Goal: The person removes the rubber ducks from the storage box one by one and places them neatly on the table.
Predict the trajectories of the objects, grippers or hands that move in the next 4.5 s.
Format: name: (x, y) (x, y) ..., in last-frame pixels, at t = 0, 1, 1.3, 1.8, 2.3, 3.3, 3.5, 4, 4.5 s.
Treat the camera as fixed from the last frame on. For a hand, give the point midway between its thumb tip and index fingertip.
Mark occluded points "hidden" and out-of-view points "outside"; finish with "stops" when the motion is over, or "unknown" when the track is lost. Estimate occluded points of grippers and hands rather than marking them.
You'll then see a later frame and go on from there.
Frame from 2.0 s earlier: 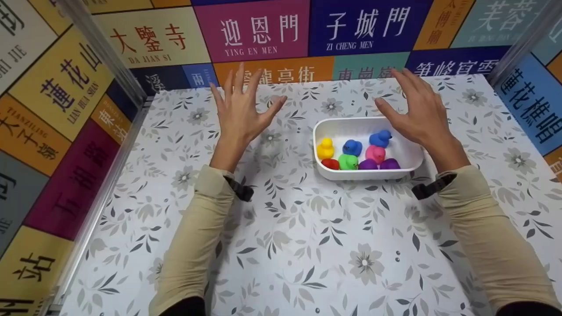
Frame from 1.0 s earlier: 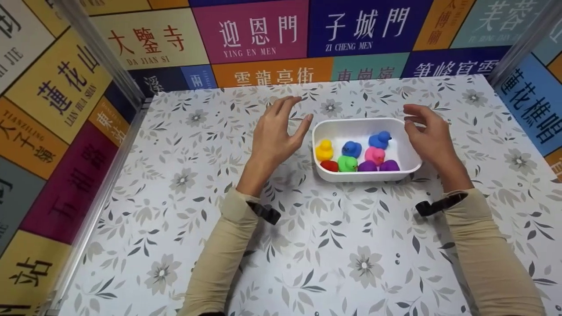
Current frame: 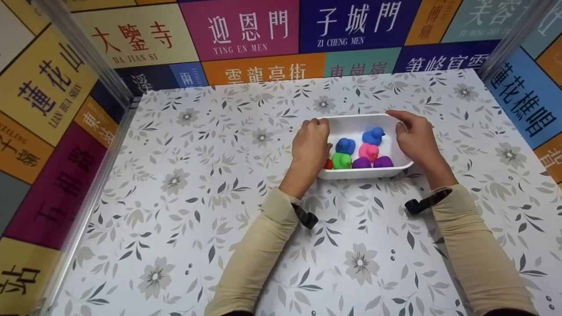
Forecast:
yellow rubber duck: (324, 148) (332, 147) (331, 145) (333, 145) (331, 140) (285, 131) (286, 136) stops
left hand: (331, 132) (336, 136) (336, 137) (341, 141) (343, 136) (298, 124) (297, 131) stops

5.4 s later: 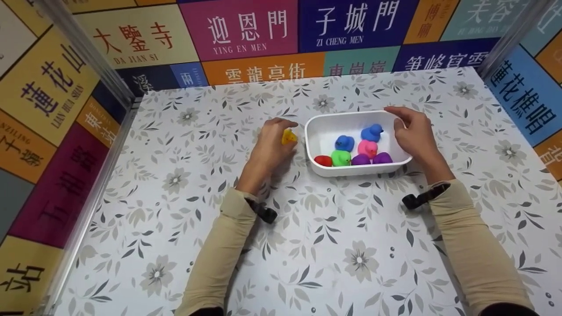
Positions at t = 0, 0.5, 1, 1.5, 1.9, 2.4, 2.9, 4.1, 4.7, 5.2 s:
red rubber duck: (323, 161) (323, 161) (323, 161) (323, 161) (326, 161) (330, 162) hidden (332, 138) (329, 135) (318, 135)
left hand: (301, 130) (319, 129) (333, 140) (338, 150) (334, 157) (333, 147) (335, 142) (340, 136) (337, 134) (328, 131)

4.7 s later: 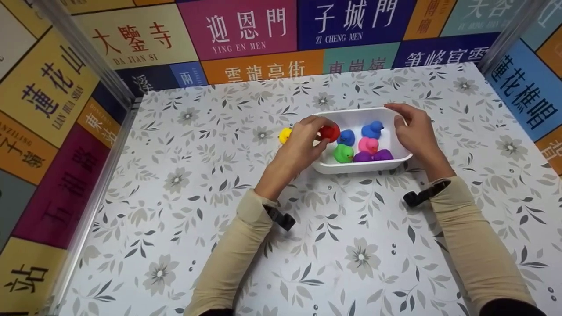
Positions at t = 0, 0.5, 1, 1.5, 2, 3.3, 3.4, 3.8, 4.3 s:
red rubber duck: (329, 133) (318, 132) (304, 132) (283, 132) (272, 132) (270, 138) stops
left hand: (338, 131) (328, 129) (316, 128) (297, 128) (284, 127) (284, 126) (283, 124) (290, 121) (303, 116)

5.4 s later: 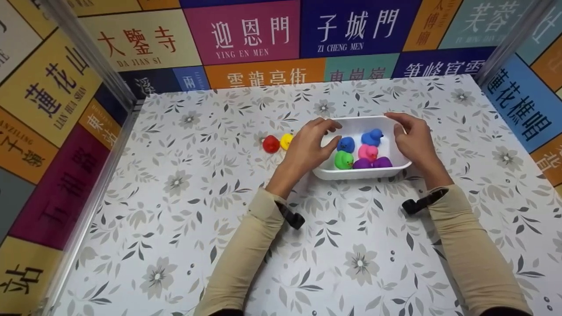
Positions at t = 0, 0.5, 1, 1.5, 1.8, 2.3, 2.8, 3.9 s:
blue rubber duck: (346, 145) (346, 145) (346, 145) (346, 145) (346, 145) (344, 144) (343, 140) (334, 139)
left hand: (346, 130) (355, 134) (357, 138) (353, 140) (351, 141) (349, 138) (353, 134) (348, 134)

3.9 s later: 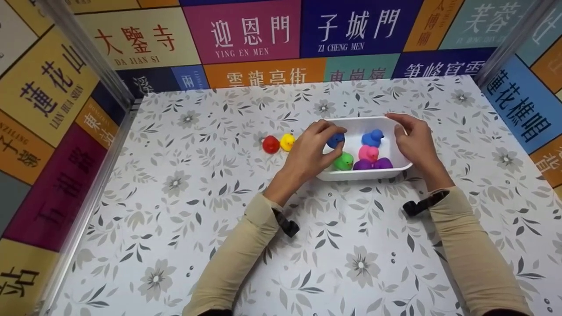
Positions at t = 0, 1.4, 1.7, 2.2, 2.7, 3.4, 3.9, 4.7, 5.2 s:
blue rubber duck: (335, 140) (299, 139) (288, 139) (274, 137) (266, 139) (255, 141) stops
left hand: (349, 135) (311, 133) (300, 133) (286, 133) (278, 133) (267, 136) (264, 141) (264, 140) (270, 135)

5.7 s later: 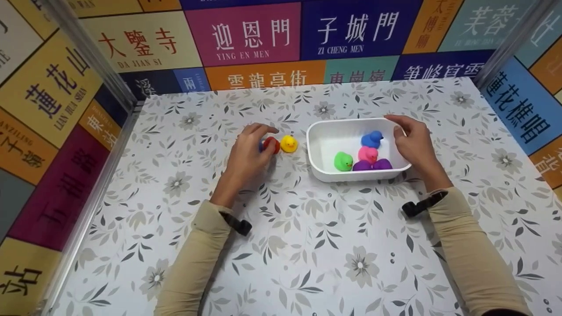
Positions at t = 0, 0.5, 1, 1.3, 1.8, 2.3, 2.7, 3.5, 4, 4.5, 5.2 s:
green rubber duck: (343, 162) (343, 162) (343, 162) (343, 162) (343, 162) (343, 162) (343, 162) (344, 157) (344, 152) (340, 147) (319, 141)
left hand: (281, 134) (294, 132) (313, 131) (326, 134) (346, 139) (360, 146) (360, 153) (356, 156) (356, 148) (349, 144) (327, 139)

